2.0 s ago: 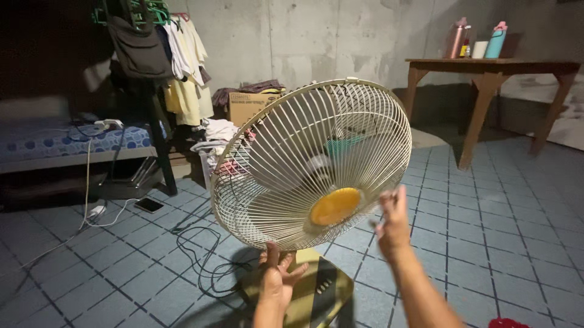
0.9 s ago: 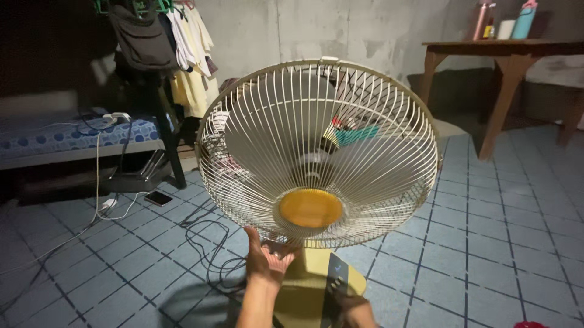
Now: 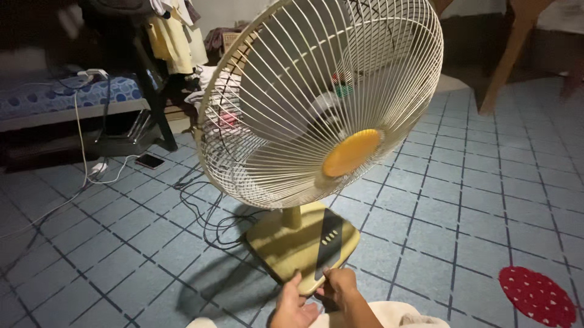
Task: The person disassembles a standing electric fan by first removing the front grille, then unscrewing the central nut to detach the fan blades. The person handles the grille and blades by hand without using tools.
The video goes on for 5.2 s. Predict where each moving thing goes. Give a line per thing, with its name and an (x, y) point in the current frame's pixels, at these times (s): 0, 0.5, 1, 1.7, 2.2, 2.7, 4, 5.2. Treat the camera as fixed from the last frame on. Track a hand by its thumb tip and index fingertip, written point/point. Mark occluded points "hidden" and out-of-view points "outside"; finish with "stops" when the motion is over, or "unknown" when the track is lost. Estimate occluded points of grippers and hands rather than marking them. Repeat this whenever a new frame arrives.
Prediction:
olive electric fan with wire grille: (318, 137) (306, 139) (297, 138) (301, 140) (301, 139) (305, 139) (302, 132) (301, 133)
left hand: (298, 270)/(310, 278) (288, 263)/(290, 263) (279, 259)/(282, 264) (270, 244)/(261, 258) (232, 180)/(238, 180) (248, 193)/(253, 193) (221, 160)/(220, 165) (220, 154)/(195, 160)
right hand: (322, 267)/(319, 271) (311, 270)/(314, 278) (343, 250)/(359, 241) (353, 234)/(371, 216) (386, 170)/(386, 158) (399, 154)/(387, 150) (400, 130)/(400, 128) (410, 108)/(422, 101)

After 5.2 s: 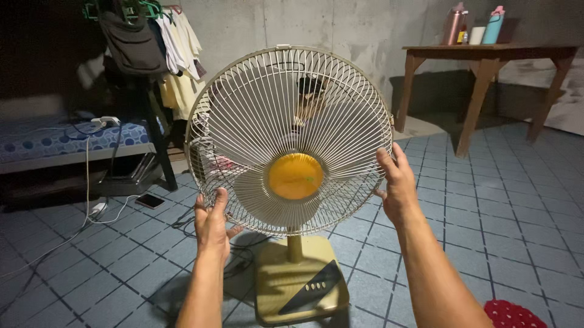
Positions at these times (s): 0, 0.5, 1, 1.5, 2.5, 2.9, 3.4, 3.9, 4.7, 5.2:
left hand: (223, 190)/(199, 195) (226, 195)/(211, 189) (231, 189)/(194, 183) (243, 179)/(191, 175) (363, 148)/(341, 101) (371, 145)/(368, 98) (378, 138)/(370, 93) (386, 136)/(369, 95) stops
right hand: (380, 151)/(393, 145) (375, 157)/(389, 145) (385, 145)/(392, 132) (383, 145)/(393, 131) (390, 136)/(386, 128) (395, 132)/(385, 132) (389, 116)/(384, 132) (390, 120)/(387, 135) (395, 124)/(390, 133) (395, 131)/(391, 135)

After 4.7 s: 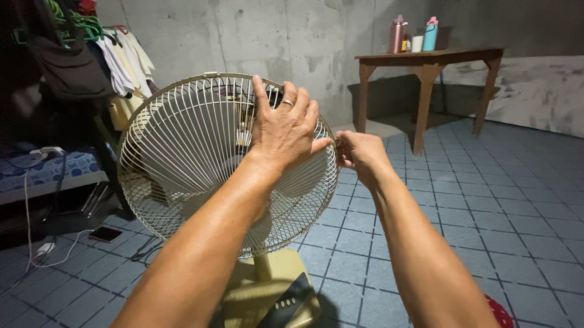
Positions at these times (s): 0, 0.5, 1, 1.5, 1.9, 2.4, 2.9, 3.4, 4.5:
left hand: (329, 144)/(304, 105) (326, 145)/(304, 107) (325, 146)/(306, 102) (294, 141)/(288, 96) (260, 146)/(256, 97) (194, 132)/(162, 81) (137, 143)/(131, 124) (128, 178)/(131, 158) (132, 179)/(144, 175)
right hand: (339, 133)/(336, 142) (341, 139)/(338, 144) (336, 130)/(331, 132) (297, 108)/(294, 97) (294, 102)/(289, 100) (255, 97)/(267, 77) (181, 122)/(179, 86) (146, 145)/(141, 107) (113, 170)/(128, 162)

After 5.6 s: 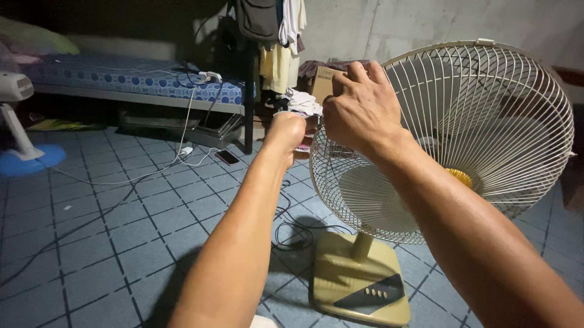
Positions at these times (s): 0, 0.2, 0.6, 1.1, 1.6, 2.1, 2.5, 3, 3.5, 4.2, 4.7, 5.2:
left hand: (310, 123)/(320, 122) (304, 125)/(317, 120) (298, 148)/(314, 134) (308, 165)/(312, 165) (311, 176)/(318, 180) (315, 197)/(327, 201) (324, 209)/(334, 201) (329, 215)/(332, 220) (333, 219)/(337, 221) (336, 220)/(339, 224) (330, 219)/(340, 226) (335, 220)/(333, 226)
right hand: (333, 114)/(334, 109) (332, 116)/(337, 111) (329, 119)/(335, 112) (321, 142)/(319, 118) (334, 177)/(319, 152) (351, 259)/(336, 230) (352, 258)/(342, 236) (348, 240)/(345, 235) (409, 232)/(380, 222) (404, 232)/(381, 224) stops

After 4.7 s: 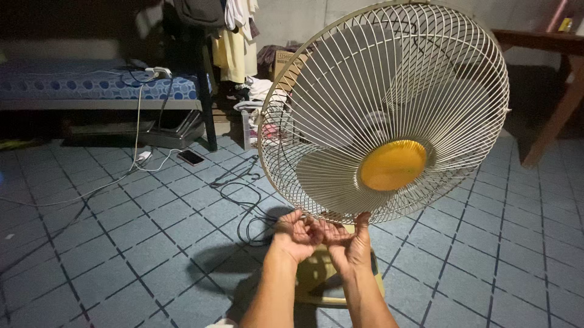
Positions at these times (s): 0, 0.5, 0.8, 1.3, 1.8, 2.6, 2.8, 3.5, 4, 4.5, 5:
left hand: (297, 213)/(307, 219) (303, 213)/(301, 220) (296, 214)/(304, 217) (311, 214)/(316, 219) (311, 212)/(307, 220) (310, 214)/(312, 215) (309, 215)/(308, 221) (304, 219)/(306, 220) (304, 217)/(309, 221) (304, 218)/(303, 222) (299, 215)/(306, 220)
right hand: (370, 217)/(350, 214) (371, 217)/(350, 213) (377, 218)/(357, 211) (376, 217)/(353, 203) (381, 218)/(354, 204) (384, 216)/(355, 205) (384, 217)/(356, 204) (380, 218)/(352, 204) (379, 218)/(351, 205) (378, 218)/(351, 205) (372, 218)/(351, 207)

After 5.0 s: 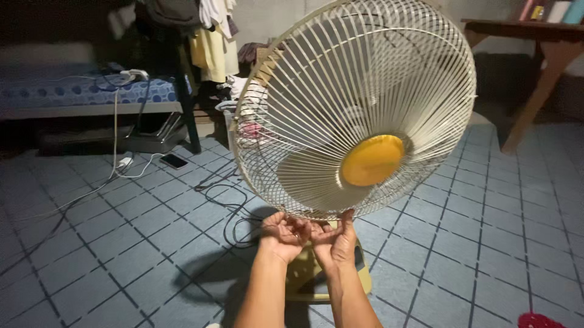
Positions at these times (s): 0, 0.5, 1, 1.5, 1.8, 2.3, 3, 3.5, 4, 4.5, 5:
olive electric fan with wire grille: (351, 146) (323, 146) (314, 142) (309, 143) (305, 144) (311, 143) (309, 143) (315, 141) (317, 142) (315, 147) (327, 152)
left hand: (282, 213)/(289, 218) (275, 220)/(290, 216) (299, 223)/(319, 204) (315, 211)/(337, 196) (325, 215)/(336, 204) (324, 214)/(336, 206) (329, 215)/(338, 205) (326, 215)/(329, 207) (324, 213)/(329, 209) (284, 214)/(281, 203) (280, 203)/(258, 196)
right hand: (353, 212)/(333, 202) (377, 217)/(370, 207) (393, 202)/(385, 198) (384, 201)/(372, 200) (386, 205)/(371, 202) (383, 211)/(371, 205) (381, 211)/(371, 203) (377, 213)/(370, 208) (374, 214)/(368, 210) (376, 207)/(368, 205) (416, 195)/(405, 186)

